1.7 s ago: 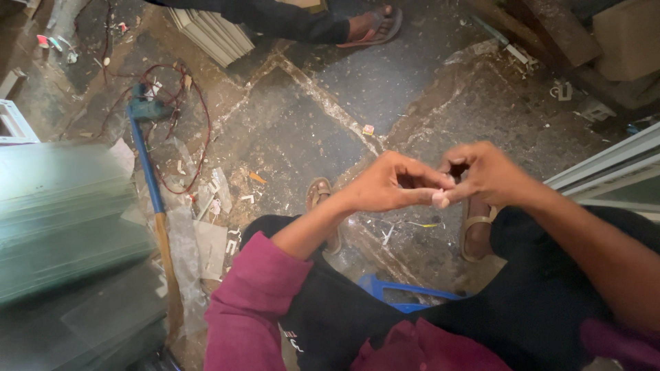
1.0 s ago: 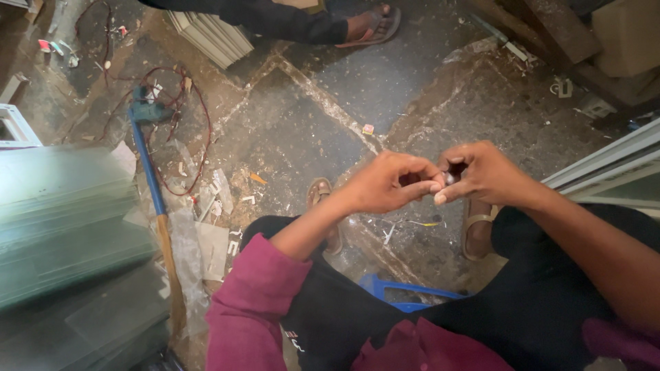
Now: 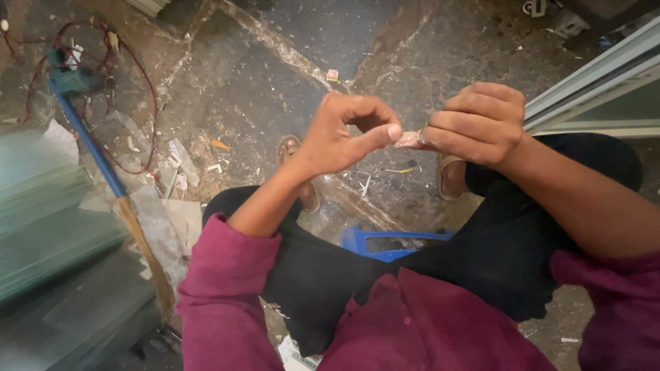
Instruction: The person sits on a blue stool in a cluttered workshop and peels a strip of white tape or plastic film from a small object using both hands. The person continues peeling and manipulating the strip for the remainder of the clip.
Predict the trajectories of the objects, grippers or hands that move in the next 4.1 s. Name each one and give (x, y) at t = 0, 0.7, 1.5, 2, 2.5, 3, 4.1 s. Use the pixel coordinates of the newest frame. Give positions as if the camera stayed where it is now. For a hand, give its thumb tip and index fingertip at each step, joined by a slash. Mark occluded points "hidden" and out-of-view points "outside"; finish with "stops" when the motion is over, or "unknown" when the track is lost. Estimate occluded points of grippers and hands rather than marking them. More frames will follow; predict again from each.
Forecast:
small piece with white tape: (408, 139) (394, 150) (396, 170) (434, 174) (432, 182) stops
left hand: (398, 126)/(394, 129) (389, 153)/(383, 146) (388, 159)/(390, 154) (422, 183)/(419, 162) (424, 189)/(418, 172) (430, 196)/(418, 173) (423, 190)/(424, 175)
right hand: (409, 137)/(427, 128) (399, 146)/(417, 136) (401, 169)/(420, 142) (409, 187)/(393, 167) (398, 183)/(385, 166) (441, 192)/(420, 153) (440, 192)/(434, 135)

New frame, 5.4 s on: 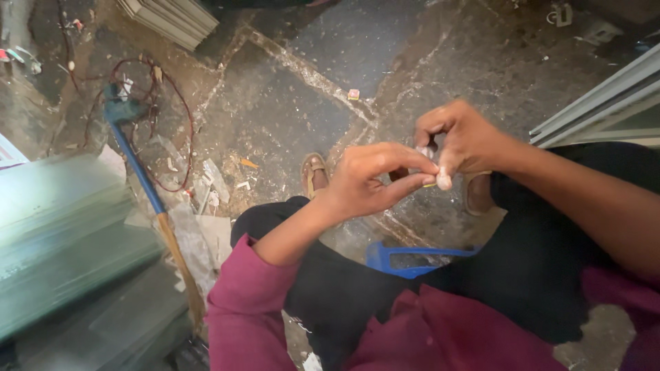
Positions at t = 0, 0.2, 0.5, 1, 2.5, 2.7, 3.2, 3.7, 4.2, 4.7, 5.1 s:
small piece with white tape: (437, 177) (439, 182) (440, 180) (430, 176) (413, 134) (414, 133) (415, 130) (406, 122) (404, 130) stops
left hand: (428, 180)/(432, 167) (429, 188)/(429, 174) (432, 187)/(432, 170) (426, 175)/(432, 158) (408, 133)/(406, 118) (409, 137)/(411, 118) (411, 141)/(410, 125) (396, 130)/(394, 122) (400, 135)/(391, 121) stops
right hand: (434, 189)/(427, 152) (439, 195)/(422, 167) (442, 194)/(426, 169) (429, 188)/(414, 162) (411, 141)/(412, 132) (416, 139)/(418, 132) (426, 131)/(422, 128) (418, 133)/(409, 123) (416, 140)/(410, 131) stops

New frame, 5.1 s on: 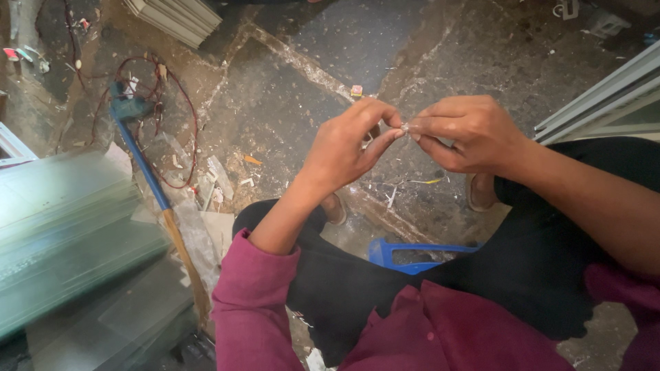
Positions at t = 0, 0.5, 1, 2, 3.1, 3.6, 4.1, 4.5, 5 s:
small piece with white tape: (405, 128) (404, 126) (403, 119) (403, 125) (403, 121) (400, 119) (416, 116) (428, 109) (422, 119)
right hand: (415, 137)/(412, 130) (416, 135)/(410, 127) (416, 131)/(409, 121) (415, 135)/(410, 127) (411, 134)/(408, 124) (410, 133)/(404, 120) (412, 127)/(418, 115) (429, 109)/(436, 126) (423, 117)/(427, 134)

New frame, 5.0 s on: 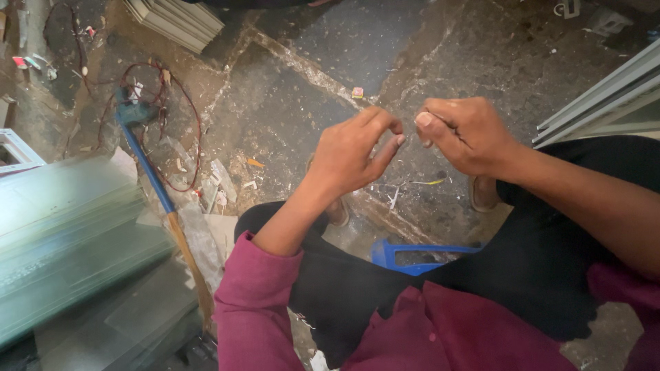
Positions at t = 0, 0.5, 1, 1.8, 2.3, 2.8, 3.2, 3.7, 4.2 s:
small piece with white tape: (421, 121) (412, 127) (411, 131) (405, 136) (407, 128) (405, 133) (398, 133) (395, 140) (397, 152)
left hand: (400, 140)/(395, 128) (402, 145)/(400, 130) (404, 147)/(400, 133) (401, 143)/(400, 129) (403, 136)/(400, 126) (400, 139)/(398, 130) (391, 136)/(389, 129) (389, 141)/(382, 136) (393, 151)/(385, 145)
right hand: (421, 118)/(426, 135) (414, 127)/(414, 127) (412, 133)/(416, 137) (411, 141)/(415, 133) (416, 136)/(414, 130) (416, 142)/(412, 133) (410, 145)/(405, 135) (406, 154)/(402, 141) (407, 163)/(405, 151)

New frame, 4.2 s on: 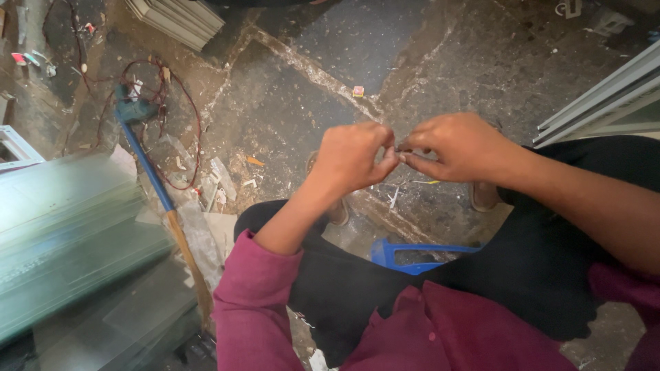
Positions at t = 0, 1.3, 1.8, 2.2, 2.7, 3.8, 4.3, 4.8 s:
small piece with white tape: (398, 151) (387, 121) (393, 124) (391, 123) (395, 114) (395, 121) (406, 147) (407, 152)
left hand: (393, 151)/(386, 145) (383, 124)/(379, 117) (389, 124)/(384, 115) (389, 124)/(385, 111) (391, 122)/(381, 106) (385, 132)/(396, 113) (402, 147)/(398, 137) (403, 156)/(399, 146)
right hand: (408, 162)/(406, 151) (408, 160)/(394, 124) (402, 163)/(397, 127) (402, 164)/(394, 124) (402, 156)/(387, 101) (401, 155)/(398, 125) (409, 159)/(411, 144) (411, 165)/(412, 153)

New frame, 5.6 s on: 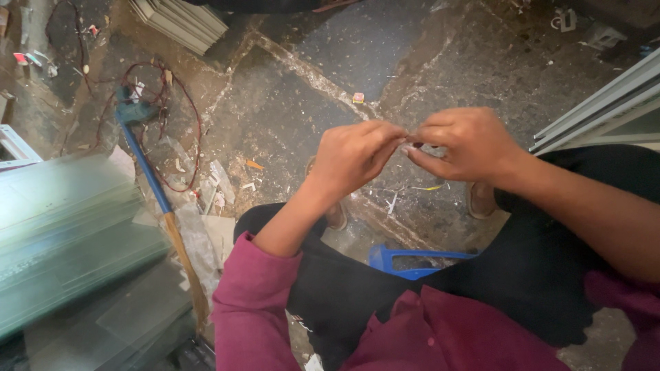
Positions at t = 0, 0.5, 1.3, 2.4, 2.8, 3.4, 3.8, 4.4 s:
left hand: (402, 141)/(402, 134) (405, 159)/(400, 146) (396, 153)/(393, 141) (400, 162)/(394, 151) stops
right hand: (410, 153)/(416, 141) (410, 168)/(410, 158) (409, 155)/(422, 148) (409, 144)/(427, 137) (408, 149)/(423, 142) (405, 156)/(430, 156) (404, 156)/(432, 158) (408, 155)/(420, 149)

